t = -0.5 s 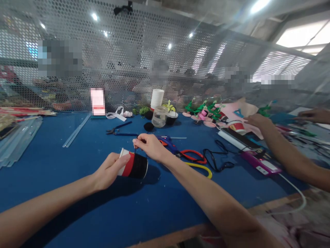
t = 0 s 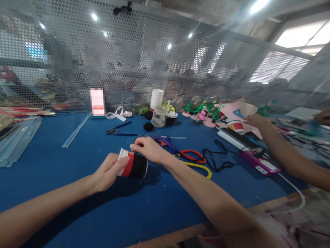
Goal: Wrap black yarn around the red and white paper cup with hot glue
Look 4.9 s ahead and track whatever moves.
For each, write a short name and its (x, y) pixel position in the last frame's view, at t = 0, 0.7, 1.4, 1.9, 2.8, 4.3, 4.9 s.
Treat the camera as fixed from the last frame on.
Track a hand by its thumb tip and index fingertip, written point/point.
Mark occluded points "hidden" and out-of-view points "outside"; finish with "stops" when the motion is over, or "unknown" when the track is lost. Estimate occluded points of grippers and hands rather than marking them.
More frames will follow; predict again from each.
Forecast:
red and white paper cup wrapped in black yarn: (134, 165) (133, 167) (125, 153) (129, 155) (132, 167) (125, 154) (124, 154)
blue hot glue gun: (165, 141) (165, 141) (165, 141) (165, 141) (165, 141) (159, 136) (148, 154)
left hand: (129, 157)/(119, 173) (129, 158)/(119, 174) (121, 139)/(122, 146) (127, 147)/(127, 162) (135, 155)/(128, 167) (125, 143)/(121, 155) (125, 142)/(126, 153)
right hand: (131, 146)/(135, 153) (129, 148)/(135, 155) (124, 164)/(126, 144) (135, 157)/(133, 147) (137, 158)/(127, 147) (153, 146)/(153, 150) (147, 159)/(146, 161)

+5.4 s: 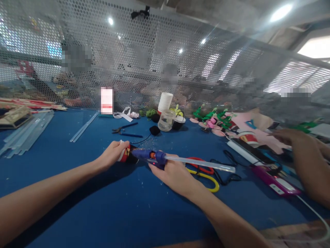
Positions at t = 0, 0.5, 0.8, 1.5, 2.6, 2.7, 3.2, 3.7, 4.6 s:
blue hot glue gun: (154, 157) (154, 157) (154, 157) (151, 161) (156, 155) (156, 156) (157, 153) (158, 151) (160, 152)
right hand: (151, 162)/(152, 165) (152, 163)/(153, 166) (152, 163)/(153, 166) (152, 166)/(154, 168) (154, 161)/(155, 163) (154, 162)/(155, 166) (155, 161)/(158, 167) (157, 159)/(161, 166) (157, 159)/(162, 167)

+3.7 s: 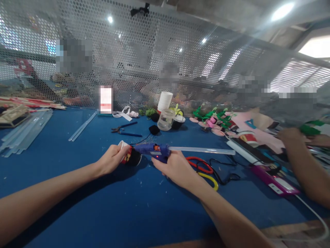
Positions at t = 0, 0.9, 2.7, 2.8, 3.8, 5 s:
red and white paper cup wrapped in black yarn: (130, 155) (130, 155) (133, 156) (133, 157) (136, 168) (140, 170)
blue hot glue gun: (157, 150) (159, 152) (177, 148) stops
black yarn: (142, 141) (142, 141) (142, 141) (142, 141) (146, 147) (145, 145)
left hand: (130, 146)/(122, 158) (130, 148)/(119, 158) (131, 148)/(120, 160) (132, 150)/(121, 162) (138, 154)/(133, 165) (136, 162)/(123, 174)

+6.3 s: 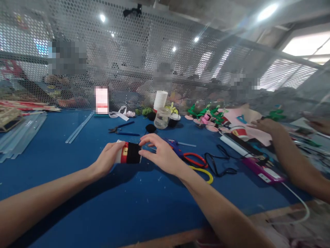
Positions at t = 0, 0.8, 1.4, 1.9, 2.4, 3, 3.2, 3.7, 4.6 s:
red and white paper cup wrapped in black yarn: (128, 153) (126, 151) (127, 151) (128, 151) (131, 155) (134, 160) (134, 160) (138, 170) (129, 155)
black yarn: (144, 136) (144, 136) (144, 136) (144, 136) (144, 136) (144, 136) (144, 136) (133, 143) (140, 140)
left hand: (126, 141)/(128, 151) (123, 140)/(122, 144) stops
right hand: (140, 152)/(140, 146) (150, 177)/(152, 176) (140, 167)/(142, 152) (152, 140)/(151, 150) (147, 157)/(142, 168) (141, 168)/(136, 160) (138, 170)/(135, 156) (139, 147)/(129, 147) (172, 148)/(175, 148)

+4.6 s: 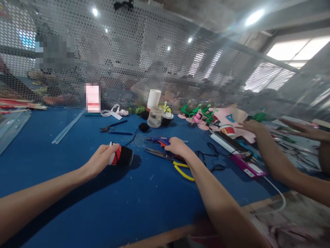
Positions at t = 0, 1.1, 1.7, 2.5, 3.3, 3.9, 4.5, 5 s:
blue hot glue gun: (164, 142) (147, 147) (145, 151) (141, 160) (147, 153) (149, 150) (149, 146) (150, 148)
left hand: (121, 143)/(118, 157) (119, 141)/(116, 155) (118, 141)/(116, 153) (118, 141)/(117, 153) (120, 144)/(116, 158) (120, 146)/(113, 161) (121, 150)/(111, 164) (122, 149)/(112, 164)
right hand: (165, 147)/(168, 147) (143, 157)/(147, 159) (144, 158)/(144, 161) (144, 164)/(146, 167) (147, 160)/(147, 163) (149, 157)/(151, 162) (148, 154)/(150, 157) (149, 155)/(151, 158)

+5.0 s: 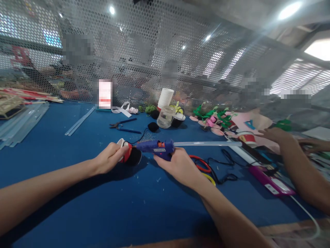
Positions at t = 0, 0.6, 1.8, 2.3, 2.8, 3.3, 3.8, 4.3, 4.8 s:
red and white paper cup wrapped in black yarn: (130, 154) (129, 152) (129, 152) (130, 153) (130, 151) (130, 151) (133, 156) (135, 164) (134, 165)
blue hot glue gun: (160, 147) (157, 152) (157, 149) (158, 145) (171, 134) (172, 137) (174, 143) stops
left hand: (130, 146)/(119, 160) (128, 142)/(121, 156) (128, 141)/(123, 156) (129, 144)/(120, 158) (128, 142)/(118, 155) (128, 142)/(118, 155) (131, 151)/(119, 164) (135, 156)/(123, 170) (135, 151)/(125, 164)
right hand: (157, 155)/(159, 159) (156, 159)/(157, 163) (156, 155)/(156, 160) (154, 153)/(158, 158) (166, 138)/(168, 145) (168, 137)/(174, 147) (151, 136)/(145, 147) (135, 142)/(129, 141) (139, 141)/(135, 143)

